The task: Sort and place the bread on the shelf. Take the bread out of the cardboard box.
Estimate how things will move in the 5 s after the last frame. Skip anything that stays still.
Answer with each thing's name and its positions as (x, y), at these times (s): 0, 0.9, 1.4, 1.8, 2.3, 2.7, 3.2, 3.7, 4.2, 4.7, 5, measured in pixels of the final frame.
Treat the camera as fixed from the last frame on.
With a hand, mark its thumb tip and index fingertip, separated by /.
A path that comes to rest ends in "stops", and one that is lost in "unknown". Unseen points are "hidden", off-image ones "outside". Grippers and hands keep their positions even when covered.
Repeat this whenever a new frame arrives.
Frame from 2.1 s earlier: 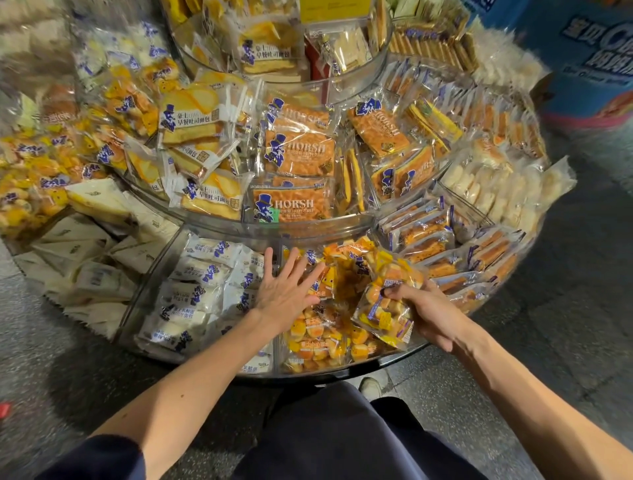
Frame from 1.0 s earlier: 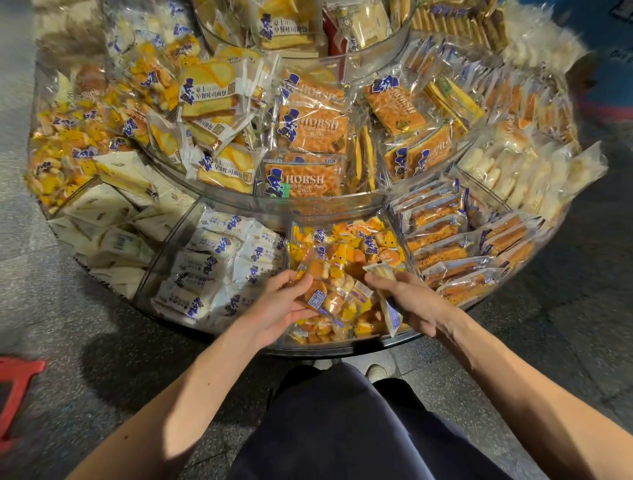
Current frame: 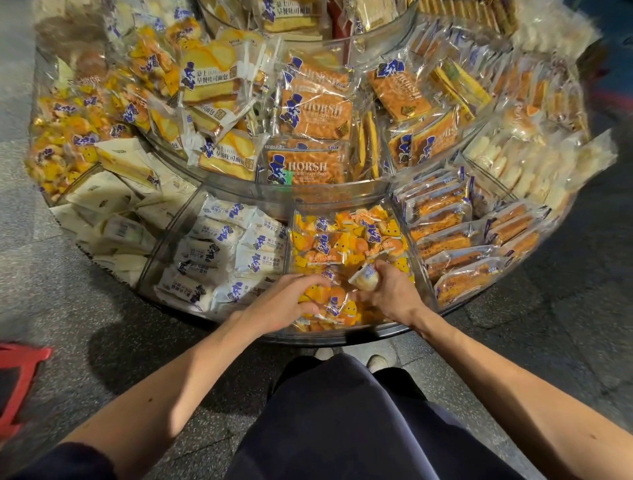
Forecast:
white bread packet with blue logo: (367, 276) (346, 308) (286, 386) (163, 362) (125, 287) (157, 291) (156, 295) outside hidden hidden hidden
left hand: (323, 308)/(333, 280) (343, 290)/(347, 276) (263, 341)/(263, 331) (178, 330)/(185, 323) (136, 288)/(148, 268) (153, 287)/(170, 274) (159, 283)/(167, 278) outside outside outside outside
right hand: (349, 299)/(360, 279) (331, 325)/(349, 285) (301, 364)/(310, 350) (187, 369)/(200, 346) (166, 299)/(176, 288) (182, 294)/(201, 288) (185, 289)/(200, 288) outside outside outside outside

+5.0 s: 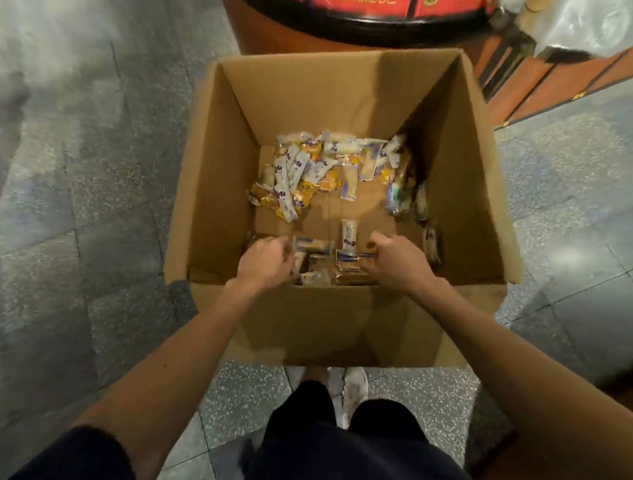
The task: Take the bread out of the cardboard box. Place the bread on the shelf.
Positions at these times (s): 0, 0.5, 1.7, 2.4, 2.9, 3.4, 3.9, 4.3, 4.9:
white bread packet with blue logo: (313, 245) (313, 245) (310, 245) (286, 183) (273, 161) (347, 123) hidden hidden hidden
white bread packet with blue logo: (315, 278) (315, 278) (315, 278) (312, 219) (297, 208) (364, 239) outside outside outside
yellow mini-bun packet: hidden hidden hidden (316, 201) (316, 210) (356, 283) outside hidden hidden
brown square toast packet: (354, 272) (354, 272) (355, 268) (386, 241) (367, 232) (408, 325) outside hidden hidden
brown square toast packet: hidden hidden (344, 256) (374, 212) (362, 179) (449, 237) hidden hidden hidden
left hand: (293, 253)/(290, 253) (298, 242)/(295, 230) (306, 255)/(305, 246) (306, 198)/(305, 194) (300, 180)/(301, 180) (374, 197)/(366, 198) unknown
right hand: (359, 259)/(365, 249) (337, 249)/(350, 242) (357, 266)/(352, 261) (378, 224)/(382, 218) (359, 207)/(361, 201) (391, 271)/(394, 248) unknown

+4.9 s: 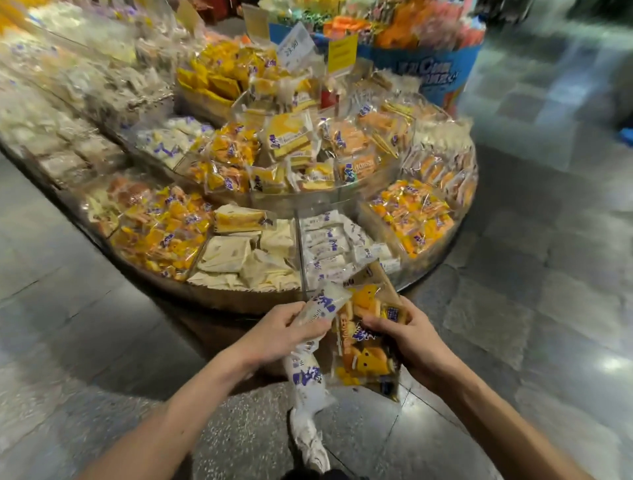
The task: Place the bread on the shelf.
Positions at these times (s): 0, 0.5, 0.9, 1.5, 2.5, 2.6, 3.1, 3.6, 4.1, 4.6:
white bread packet with blue logo: (320, 308) (327, 266) (322, 266) (322, 280) (329, 279) (328, 273) (331, 294) (331, 294) (331, 294) hidden
white bread packet with blue logo: (308, 378) (331, 302) (350, 271) (364, 282) (336, 292) (338, 283) (344, 216) (349, 211) (356, 210) hidden
yellow mini-bun packet: (365, 335) (375, 264) (379, 229) (387, 209) (395, 218) (398, 217) (416, 197) (409, 189) (414, 187) (399, 204)
brown square toast packet: (390, 351) (395, 275) (397, 233) (403, 202) (416, 222) (417, 222) (435, 202) (427, 193) (431, 191) (423, 204)
brown square toast packet: (374, 285) (384, 229) (384, 198) (379, 182) (397, 188) (401, 186) (423, 167) (411, 162) (414, 160) (400, 176)
left hand: (329, 324)/(331, 323) (328, 247)/(337, 258) (323, 238)/(324, 260) (345, 251)/(345, 270) (341, 257)/(334, 260) (340, 244)/(334, 257) (340, 210)/(339, 205) (349, 209)/(341, 202) (358, 198)/(349, 201) (390, 187)/(378, 188)
right hand: (361, 324)/(367, 303) (376, 252)/(380, 245) (378, 219)/(379, 213) (385, 198)/(376, 195) (397, 211)/(396, 199) (399, 207)/(396, 200) (417, 187)/(415, 184) (410, 180)/(406, 175) (415, 177)/(408, 175) (407, 187)/(396, 188)

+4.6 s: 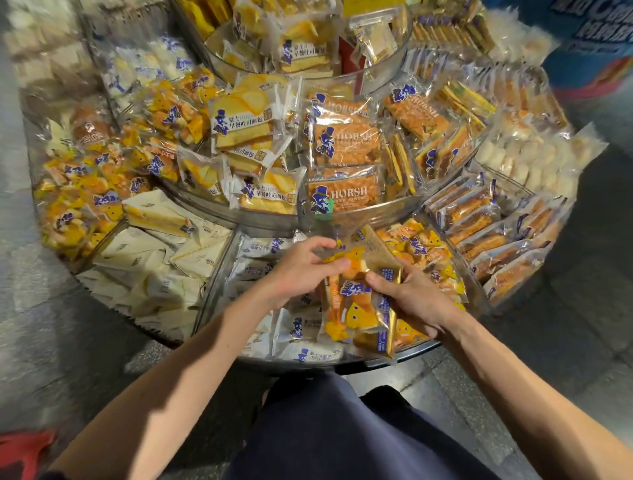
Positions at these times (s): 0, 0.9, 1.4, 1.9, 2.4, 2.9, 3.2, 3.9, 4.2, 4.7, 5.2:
yellow mini-bun packet: (351, 292) (386, 243) (366, 244) (374, 253) hidden hidden hidden hidden hidden hidden hidden
brown square toast packet: (383, 312) (438, 280) (461, 264) (457, 269) (313, 294) outside outside outside outside outside outside
brown square toast packet: (372, 247) (447, 229) (446, 218) (432, 217) (314, 233) outside outside outside outside outside outside
left hand: (349, 259)/(341, 246) (385, 241)/(358, 198) (360, 254)/(368, 227) (375, 234)/(373, 222) (303, 287)/(269, 274) outside outside outside outside outside outside
right hand: (365, 278)/(361, 261) (439, 250)/(442, 239) (463, 243)/(458, 227) (457, 247)/(445, 235) (322, 260)/(316, 258) outside outside outside outside outside outside

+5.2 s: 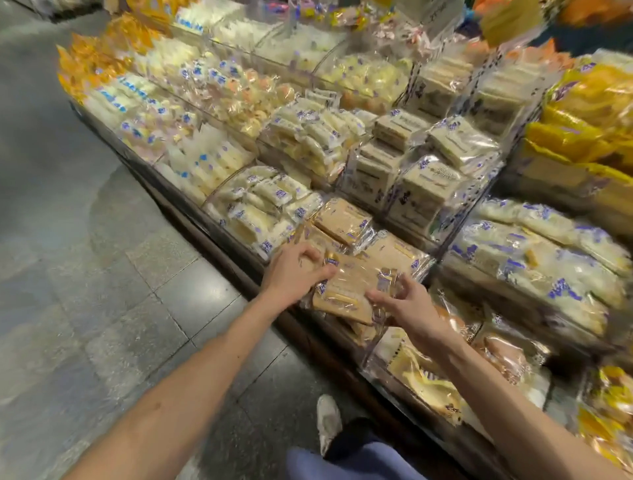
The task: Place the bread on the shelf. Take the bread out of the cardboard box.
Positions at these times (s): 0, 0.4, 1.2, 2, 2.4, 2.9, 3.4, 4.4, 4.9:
brown square toast packet: (315, 252) (346, 213) (343, 208) (327, 214) (309, 243) (311, 248) stops
brown square toast packet: (351, 289) (389, 249) stops
left hand: (338, 269)/(322, 264) (356, 221)/(352, 210) (342, 191)/(357, 171) (311, 193)/(326, 173) (297, 231)/(316, 219) (308, 224)/(308, 221) outside unknown
right hand: (365, 295)/(375, 282) (400, 249)/(412, 244) (393, 228)/(426, 232) (338, 213)/(366, 225) (315, 242)/(342, 235) (326, 248)/(342, 250) outside unknown

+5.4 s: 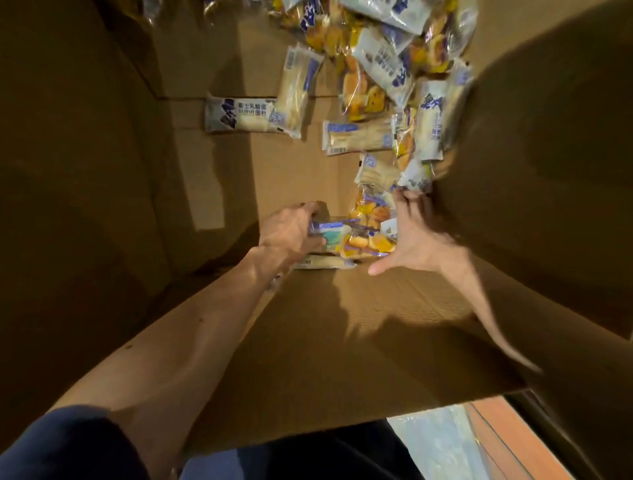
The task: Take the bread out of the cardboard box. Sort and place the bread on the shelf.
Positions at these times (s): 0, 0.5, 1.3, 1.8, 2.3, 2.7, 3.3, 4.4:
clear bread packet with green label: (329, 238) (295, 224) (303, 227) (225, 275) hidden hidden hidden outside
white bread packet with blue logo: (324, 262) (324, 262) (317, 244) (277, 232) hidden hidden hidden outside
bunch of yellow and white bread packets: (378, 220) (369, 223) (388, 213) (365, 243) hidden hidden hidden outside
left hand: (325, 240)/(317, 212) (286, 241)/(293, 192) (301, 248)/(290, 214) (268, 287)/(254, 253) unknown
right hand: (367, 272)/(398, 189) (365, 252)/(378, 208) (378, 207)/(410, 183) (353, 243)/(384, 205) unknown

